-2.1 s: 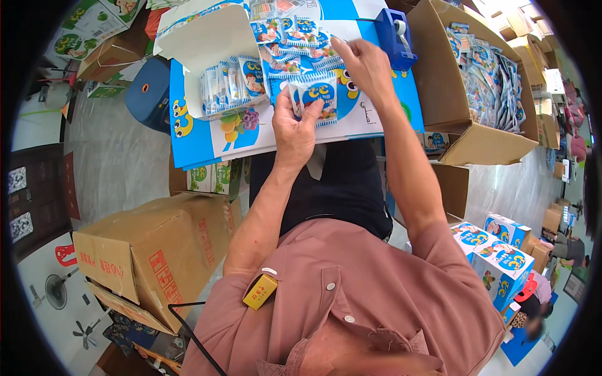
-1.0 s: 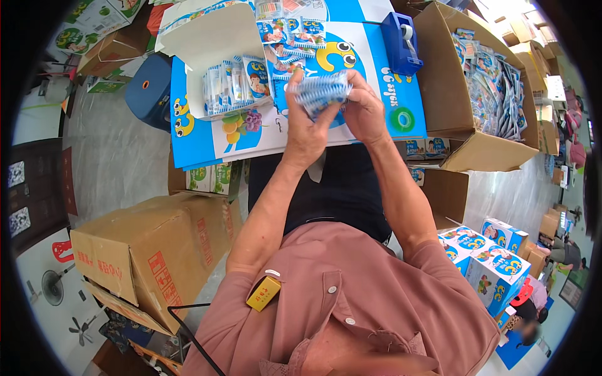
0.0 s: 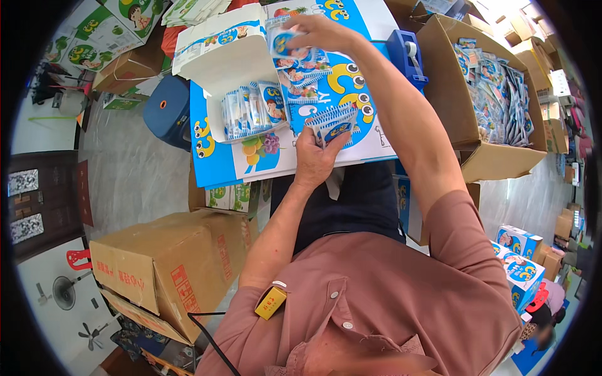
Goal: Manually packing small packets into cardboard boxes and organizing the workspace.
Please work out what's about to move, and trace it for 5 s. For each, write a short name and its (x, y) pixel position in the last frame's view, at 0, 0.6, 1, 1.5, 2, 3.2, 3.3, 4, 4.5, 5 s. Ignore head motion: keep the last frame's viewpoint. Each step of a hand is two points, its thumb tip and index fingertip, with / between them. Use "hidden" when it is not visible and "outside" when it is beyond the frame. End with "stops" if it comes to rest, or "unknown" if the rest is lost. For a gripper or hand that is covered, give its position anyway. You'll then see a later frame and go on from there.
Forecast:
stack of blue-and-white snack packets: (333, 124) (341, 125) (350, 126) (347, 122) (350, 121) (354, 121) (351, 122) stops
blue-and-white snack packet: (285, 42) (334, 96) hidden hidden hidden hidden hidden hidden hidden hidden
blue-and-white snack packet: hidden (292, 51) (288, 60) (346, 66) hidden hidden hidden hidden hidden hidden
clear-backed snack packet: hidden hidden hidden (307, 24) (307, 24) (307, 24) (307, 24) (333, 28) (335, 31) hidden
left hand: (347, 136)/(335, 122) (351, 137)/(337, 116) (355, 138)/(333, 107) (351, 138)/(331, 107) (355, 139)/(334, 110) (355, 138)/(338, 111) (355, 138)/(338, 112) (355, 139)/(338, 115) (357, 142)/(339, 116) (358, 137)/(332, 106)
right hand: (285, 45)/(288, 32) (345, 92)/(336, 95) (287, 64)/(283, 47) (352, 71)/(344, 71) (358, 58)/(355, 80) (316, 71)/(329, 58) (310, 78)/(324, 63) (328, 24)/(330, 21) (334, 33)/(328, 30) (374, 80)/(330, 91)

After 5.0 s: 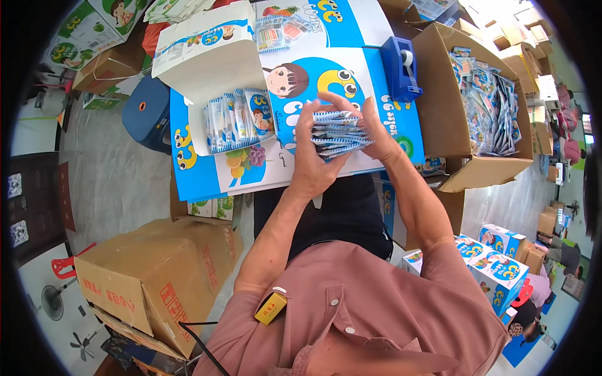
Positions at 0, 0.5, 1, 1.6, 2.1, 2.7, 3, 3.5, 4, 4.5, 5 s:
stack of blue-and-white snack packets: (340, 133) (345, 141) (346, 142) (343, 137) (342, 117) (339, 121) (338, 123) (335, 118) (214, 103) (233, 100) (233, 112)
clear-backed snack packet: (271, 35) (274, 33) (292, 27) (317, 18) hidden hidden hidden hidden hidden hidden hidden
left hand: (349, 148)/(324, 116) (349, 157)/(331, 125) (351, 159)/(336, 125) (348, 156)/(331, 122) (351, 148)/(310, 92) (357, 160)/(320, 100) (355, 160)/(315, 100) (356, 152)/(297, 97) (232, 118)/(187, 94) (258, 105)/(192, 97) (234, 114)/(216, 92)
right hand: (370, 90)/(321, 98) (269, 33)/(287, 30) (306, 22)/(291, 15) (322, 40)/(314, 26) (370, 70)/(325, 86) (391, 95)/(337, 86) (381, 97)/(331, 94) (393, 98)/(331, 97) (288, 82)/(285, 73) (287, 103)/(285, 92) (250, 118)/(240, 101)

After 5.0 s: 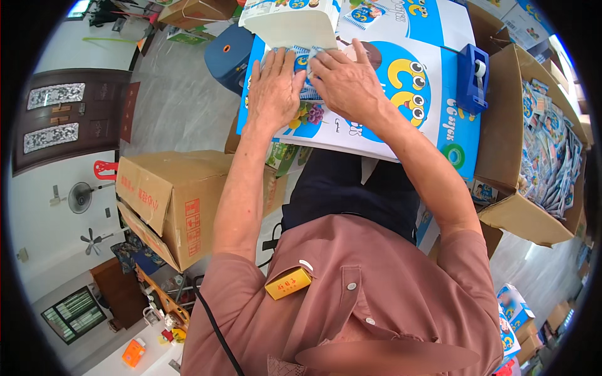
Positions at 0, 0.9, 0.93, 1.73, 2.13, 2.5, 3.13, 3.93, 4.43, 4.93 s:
stack of blue-and-white snack packets: (303, 71) (299, 72) (298, 73) (319, 75) (317, 72) (319, 74) (323, 77) (311, 69) (307, 68) (286, 72)
small white display box with flip lid: (296, 58) (298, 62) (298, 62) (319, 65) (319, 65) (322, 67) (323, 65) (323, 66) (324, 66) (319, 64)
left hand: (303, 73)/(292, 50) (285, 78)/(281, 64) (275, 72)/(271, 59) (358, 107)/(345, 68) (359, 112)/(345, 71) (354, 113)/(342, 72) (269, 69)/(288, 61) (274, 72)/(296, 63) (292, 69)/(298, 60) (292, 68)/(289, 58)
right hand: (317, 80)/(312, 63) (322, 97)/(319, 72) (328, 89)/(329, 64) (368, 55)/(358, 49) (349, 64)/(351, 55) (353, 70)/(352, 60) (347, 61)/(359, 51) (302, 106)/(290, 87) (318, 93)/(304, 80) (368, 65)/(374, 65)

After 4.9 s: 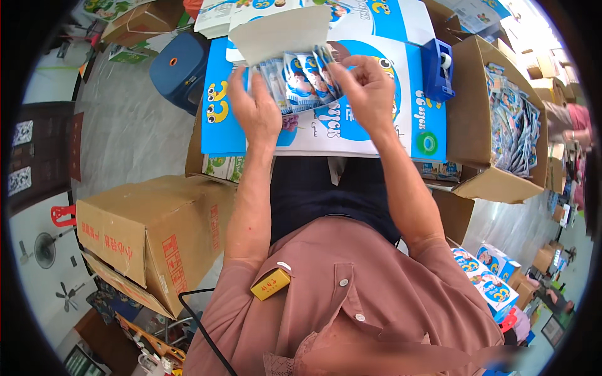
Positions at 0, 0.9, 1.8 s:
left hand: (264, 75)/(256, 64) (316, 90)/(319, 65) (323, 69)/(336, 61)
right hand: (345, 66)/(350, 66) (331, 93)/(335, 79) (336, 83)/(336, 73)

